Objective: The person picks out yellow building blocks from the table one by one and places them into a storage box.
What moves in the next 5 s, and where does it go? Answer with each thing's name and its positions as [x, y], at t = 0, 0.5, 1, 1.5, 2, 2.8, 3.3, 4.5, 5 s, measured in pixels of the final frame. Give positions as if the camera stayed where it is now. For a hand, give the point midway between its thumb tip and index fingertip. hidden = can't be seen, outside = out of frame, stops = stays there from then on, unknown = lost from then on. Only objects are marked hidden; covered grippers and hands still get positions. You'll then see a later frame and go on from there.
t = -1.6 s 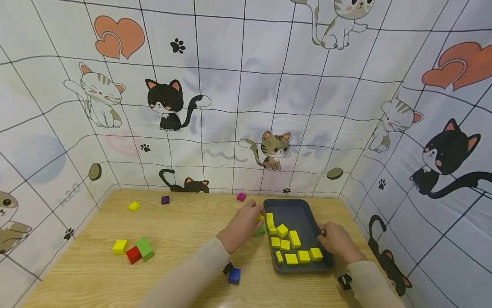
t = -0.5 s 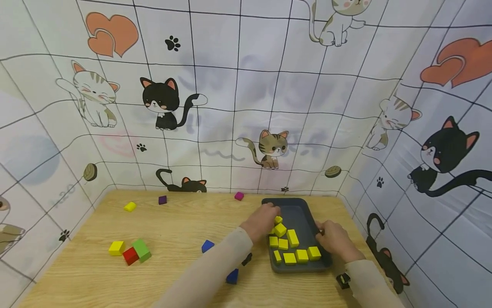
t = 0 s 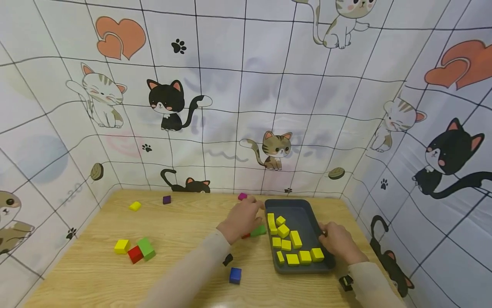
small yellow block: [135, 205] [135, 205] [135, 205] hidden hidden [152, 217] [167, 210] [271, 219] [303, 232]
left hand: [265, 214] [215, 205] [168, 203] [150, 207] [149, 210] [154, 218] [169, 213] [274, 222] [307, 233]

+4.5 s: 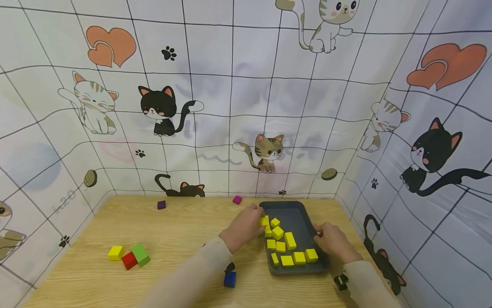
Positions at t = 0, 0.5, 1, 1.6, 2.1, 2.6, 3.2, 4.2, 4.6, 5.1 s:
small yellow block: [264, 221] [296, 232] [304, 239] [300, 243] stops
yellow cube block: [116, 252] [116, 252] [116, 252] [116, 252] [116, 252] [116, 252] hidden [120, 249] [120, 245] [130, 233]
left hand: [267, 223] [300, 234] [307, 239] [298, 237] [257, 227] [202, 229] [148, 233] [126, 251] [126, 245] [137, 233]

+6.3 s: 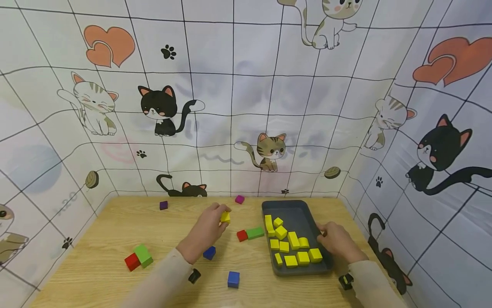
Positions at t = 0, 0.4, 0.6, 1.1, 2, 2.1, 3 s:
yellow cube block: [224, 217] [261, 216] [272, 215] [290, 221] [289, 226] stops
left hand: [232, 219] [267, 217] [277, 217] [294, 220] [292, 224] [290, 223] [249, 221]

